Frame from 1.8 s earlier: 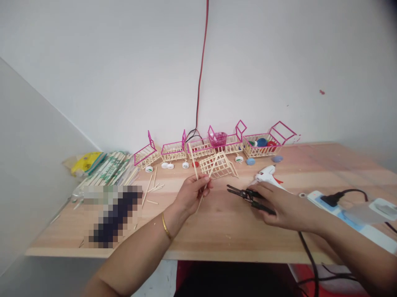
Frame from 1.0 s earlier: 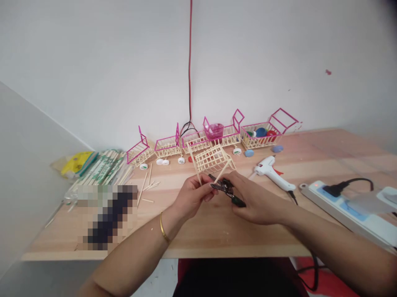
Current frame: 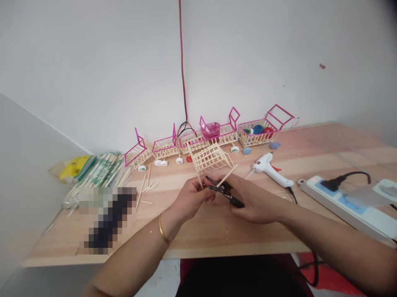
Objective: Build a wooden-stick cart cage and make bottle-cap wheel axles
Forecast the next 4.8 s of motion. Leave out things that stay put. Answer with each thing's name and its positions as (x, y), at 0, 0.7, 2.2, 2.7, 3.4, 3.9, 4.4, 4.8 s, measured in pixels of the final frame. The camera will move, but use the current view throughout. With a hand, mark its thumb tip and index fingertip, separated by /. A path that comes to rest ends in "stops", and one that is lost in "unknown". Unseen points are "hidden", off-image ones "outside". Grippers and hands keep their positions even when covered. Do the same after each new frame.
black cutting pliers: (226, 191) (227, 192) (232, 202) stops
thin wooden stick: (226, 177) (228, 177) (218, 171) (219, 176) (219, 185) hidden hidden hidden
thin wooden stick: (196, 170) (193, 171) (210, 172) (214, 179) (211, 173) (225, 183) (220, 180) (193, 170)
left hand: (219, 190)/(215, 190) (219, 193)/(208, 183) (211, 181)/(213, 185) (218, 191)/(222, 197) (219, 192)/(221, 193) (217, 191)/(221, 195) (215, 188)/(217, 196) (212, 175)/(212, 180)
right hand: (235, 206)/(214, 184) (232, 203)/(218, 188) (229, 184)/(223, 174) (223, 188)/(219, 187) (225, 184)/(221, 183) (223, 187)/(220, 188) (222, 185)/(223, 187) (227, 176)/(227, 180)

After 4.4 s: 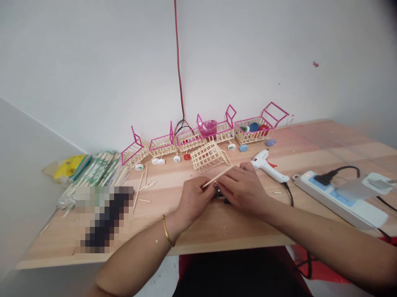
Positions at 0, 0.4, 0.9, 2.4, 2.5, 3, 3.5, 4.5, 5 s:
thin wooden stick: hidden hidden (228, 181) (225, 171) (221, 173) (216, 171) (215, 170) (209, 167) (215, 166)
thin wooden stick: (217, 177) (190, 167) (187, 165) (222, 175) (219, 176) (215, 174) (215, 173) (208, 170) (215, 169)
short wooden stick offcut: hidden (197, 195) (210, 185) hidden hidden hidden hidden hidden hidden
left hand: (212, 184)/(214, 193) (209, 172)/(209, 177) (205, 171)/(202, 169) (214, 183)/(216, 175) (214, 186)/(215, 179) (214, 188)/(212, 192) (215, 188)/(215, 190) (211, 180)/(214, 181) (215, 177)/(217, 181)
right hand: (219, 182)/(220, 184) (224, 172)/(224, 177) (220, 182)/(224, 188) (217, 185)/(218, 190) (216, 184)/(217, 188) (212, 185)/(215, 187) (211, 187)/(211, 183) (215, 183)/(208, 176) (216, 175)/(212, 177)

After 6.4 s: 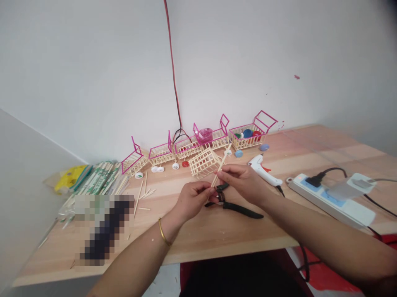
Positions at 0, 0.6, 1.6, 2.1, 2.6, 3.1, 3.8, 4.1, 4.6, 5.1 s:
black cutting pliers: (228, 202) (228, 202) (229, 199) (235, 181) (233, 192) (229, 195) stops
thin wooden stick: (221, 167) (219, 170) (197, 174) (199, 174) (215, 181) (224, 185) stops
thin wooden stick: (221, 167) (219, 168) (197, 174) (199, 172) (219, 175) (228, 182) (226, 181) (228, 184) (225, 182) (224, 181)
left hand: (217, 189)/(218, 194) (216, 186)/(218, 191) (200, 177)/(200, 177) (202, 180)/(202, 181) (212, 191)/(213, 193) (216, 197)/(218, 196) (214, 193)/(213, 195) (215, 194)/(215, 197) (214, 191)/(214, 194) (216, 194)/(214, 196)
right hand: (217, 175)/(220, 183) (214, 181)/(215, 186) (236, 209)/(223, 188) (239, 192)/(221, 175) (236, 201)/(215, 181) (234, 202)/(212, 182) (228, 202)/(213, 188) (227, 204)/(212, 191) (226, 202)/(213, 188) (229, 204)/(217, 193)

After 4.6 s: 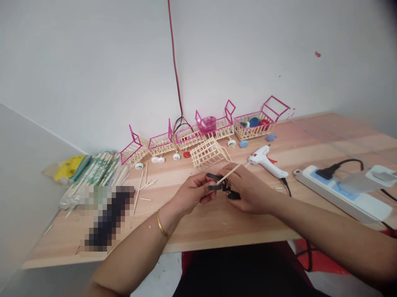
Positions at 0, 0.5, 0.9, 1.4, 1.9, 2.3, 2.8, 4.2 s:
black cutting pliers: (229, 188) (230, 189) (229, 189) (229, 188) (230, 191) (227, 183) (226, 193) (232, 199)
thin wooden stick: (226, 177) (226, 176) (225, 178) (225, 177) (228, 177) (204, 163) (209, 165) (205, 170)
thin wooden stick: (229, 173) (228, 173) (229, 174) (228, 174) (233, 173) (206, 160) (212, 163) (220, 174)
left hand: (217, 183)/(216, 186) (219, 186)/(217, 187) (218, 184)/(217, 189) (219, 187)/(217, 187) (220, 188)/(219, 190) (204, 169)/(203, 172) (202, 171)/(205, 170) (210, 172)/(209, 179)
right hand: (229, 194)/(216, 179) (232, 196)/(220, 185) (230, 197)/(217, 186) (231, 196)/(218, 182) (232, 197)/(221, 189) (226, 193)/(217, 176) (220, 197)/(214, 184) (222, 177)/(222, 180)

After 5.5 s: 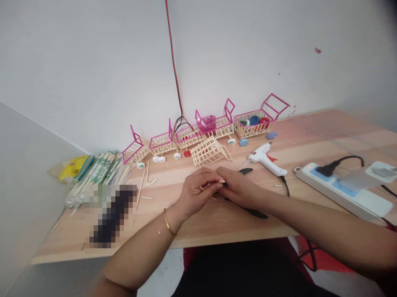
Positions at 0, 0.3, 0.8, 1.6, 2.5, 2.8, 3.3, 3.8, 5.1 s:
thin wooden stick: (220, 181) (224, 167) (222, 171) (221, 172) (203, 160) (206, 162) (201, 163) (196, 164) (182, 154)
thin wooden stick: (222, 181) (228, 167) (225, 171) (224, 173) (205, 160) (207, 161) (205, 165) (201, 155) (206, 162)
short wooden stick offcut: (209, 191) (209, 191) (208, 187) (180, 172) (173, 173) stops
short wooden stick offcut: hidden (203, 182) (209, 179) (181, 175) (175, 179) stops
left hand: (222, 184)/(223, 179) (206, 189)/(210, 181) (200, 184)/(201, 189) (172, 172)/(175, 170) (215, 174)/(210, 176) (216, 176)/(213, 180) (210, 169)/(210, 176) (202, 164)/(202, 171) (193, 162)/(194, 168)
right hand: (214, 185)/(215, 186) (222, 169)/(225, 175) (221, 174)/(221, 177) (220, 173)/(223, 180) (214, 181)/(218, 180) (213, 183)/(216, 184) (212, 180)/(215, 182) (208, 163)/(210, 165) (218, 169)/(212, 166)

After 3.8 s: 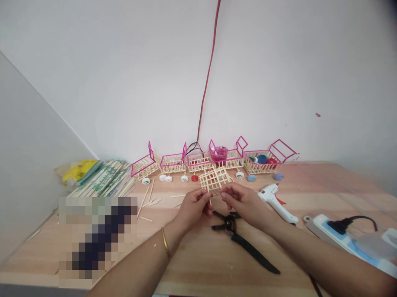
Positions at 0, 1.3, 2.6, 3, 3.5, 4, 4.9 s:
black cutting pliers: (238, 231) (238, 231) (238, 231) (245, 238) (258, 237) (265, 241) (265, 241)
thin wooden stick: (207, 191) (196, 179) (216, 190) (217, 191) (219, 190) (229, 205) (237, 196)
thin wooden stick: (220, 186) (221, 193) hidden (231, 226) stops
left hand: (214, 193)/(212, 201) (206, 189)/(205, 196) (215, 202)/(216, 203) (216, 203)/(215, 207) (216, 205)/(215, 207) (221, 213)/(217, 214) (223, 212)/(218, 219)
right hand: (221, 194)/(222, 196) (229, 202)/(222, 197) (232, 236)/(221, 209) (246, 252)/(228, 224) (251, 252)/(241, 224) (228, 214)/(228, 212) (230, 201)/(231, 208)

